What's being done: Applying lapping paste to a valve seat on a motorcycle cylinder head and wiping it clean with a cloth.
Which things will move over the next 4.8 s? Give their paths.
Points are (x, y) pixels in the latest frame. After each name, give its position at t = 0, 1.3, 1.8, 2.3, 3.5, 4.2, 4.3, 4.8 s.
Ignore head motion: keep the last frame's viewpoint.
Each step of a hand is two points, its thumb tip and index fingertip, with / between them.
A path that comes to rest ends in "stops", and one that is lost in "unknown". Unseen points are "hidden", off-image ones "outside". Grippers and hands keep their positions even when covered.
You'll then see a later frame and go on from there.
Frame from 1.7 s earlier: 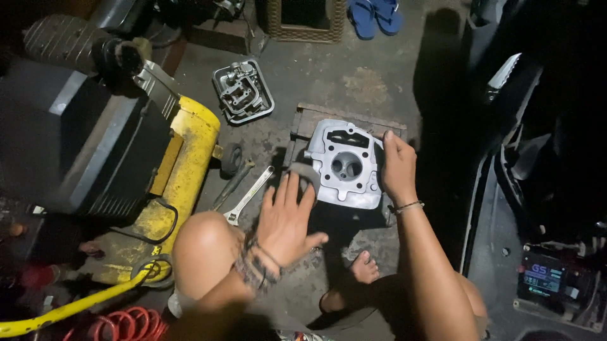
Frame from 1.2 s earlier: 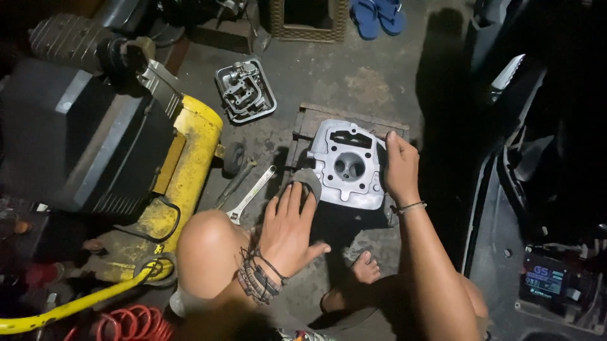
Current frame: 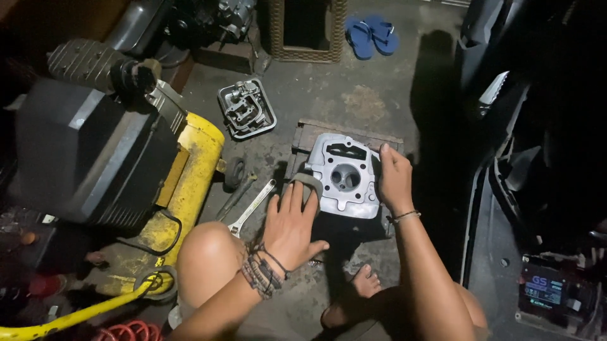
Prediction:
grey cloth rag: (305, 185) (309, 195) (308, 191) (312, 198) (312, 189) (311, 192) (310, 190) (313, 187)
right hand: (384, 145)/(370, 163) (394, 146)/(390, 168) (393, 147)/(386, 162) (390, 149)/(386, 167) (390, 140)/(379, 163) (392, 145)/(383, 156) (391, 147)/(382, 159) (394, 147)/(385, 165)

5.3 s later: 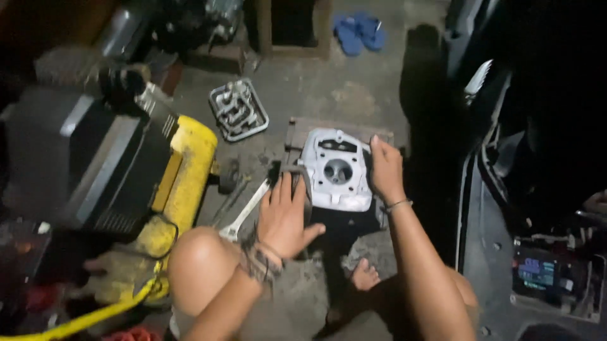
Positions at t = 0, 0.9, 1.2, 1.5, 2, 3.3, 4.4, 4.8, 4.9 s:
grey cloth rag: (297, 178) (302, 180) (302, 177) (304, 189) (303, 188) (303, 188) (297, 173) (306, 188) (307, 191)
left hand: (322, 233)/(301, 181) (324, 233)/(308, 177) (321, 227)/(310, 173) (320, 247)/(309, 194) (322, 246)/(310, 190) (318, 238)/(303, 184) (318, 226)/(300, 173) (324, 234)/(309, 185) (323, 236)/(312, 187)
right hand: (376, 140)/(366, 158) (375, 142)/(364, 157) (377, 141)/(376, 162) (376, 142)/(375, 162) (377, 146)/(376, 166) (376, 142)/(371, 158) (374, 132)/(365, 154) stops

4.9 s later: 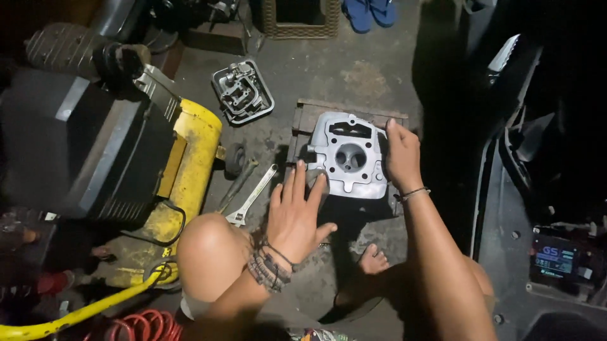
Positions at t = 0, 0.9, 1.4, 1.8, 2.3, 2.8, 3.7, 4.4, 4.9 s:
grey cloth rag: (315, 180) (313, 190) (301, 225) (293, 250) (284, 277) (289, 267) (330, 261) (360, 251) (344, 228)
left hand: (332, 229)/(321, 178) (324, 216)/(312, 175) (335, 225)/(326, 182) (314, 211)/(291, 166) (297, 203)/(288, 205) (299, 226)/(291, 225) (329, 234)/(334, 235) (333, 226)/(341, 217) (316, 224)/(324, 211)
right hand: (390, 119)/(379, 144) (392, 120)/(378, 139) (393, 124)/(375, 130) (394, 125)/(377, 131) (400, 127)/(388, 125) (404, 121)/(391, 111) (423, 157)/(414, 139) (396, 236)/(404, 240) (406, 225)/(416, 223)

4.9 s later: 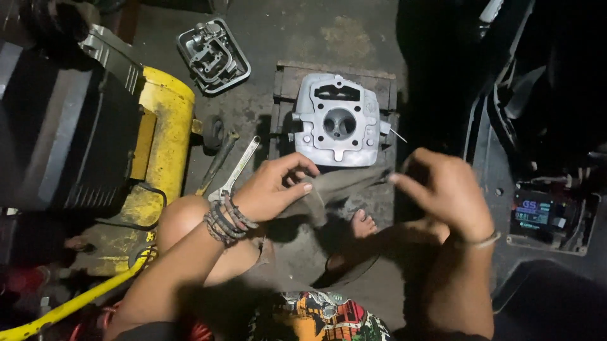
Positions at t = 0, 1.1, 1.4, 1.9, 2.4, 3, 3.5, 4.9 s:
grey cloth rag: (337, 189) (333, 192) (331, 184) (347, 194) (366, 183) (355, 160) (326, 161) (303, 212)
left hand: (307, 188)/(314, 173) (317, 191)/(328, 175) (322, 187)/(331, 171) (336, 184)/(332, 178) (302, 177)/(280, 110) (307, 177)/(277, 110) (315, 171)/(289, 102) (293, 211)/(299, 207)
right hand: (397, 183)/(407, 180) (363, 188)/(361, 185) (341, 196)/(343, 184) (366, 176)/(369, 176) (377, 164)/(374, 158) (356, 154)/(358, 149) (334, 159)/(324, 149) (326, 202)/(305, 183)

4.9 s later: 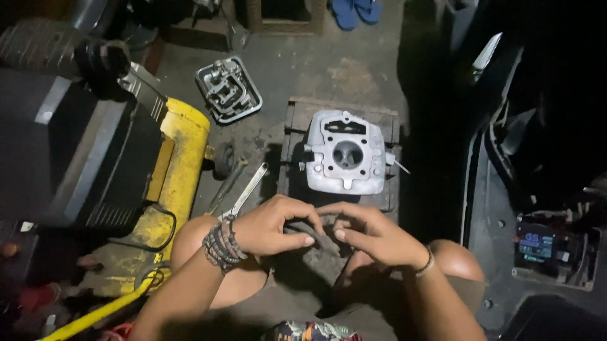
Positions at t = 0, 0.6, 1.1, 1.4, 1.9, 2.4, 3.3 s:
grey cloth rag: (320, 242) (316, 229) (322, 241) (339, 241) (316, 221) (307, 201) (298, 188)
left hand: (309, 240)/(315, 237) (282, 219)/(296, 214) (291, 213)/(297, 210) (304, 205)/(310, 185) (300, 187)/(300, 145) (318, 173)/(314, 124) (311, 158)/(316, 123)
right hand: (340, 232)/(319, 214) (355, 228)/(356, 232) (342, 256)/(329, 253) (361, 245)/(327, 228) (315, 233)/(325, 195) (312, 219)/(319, 182) (292, 205)/(313, 167)

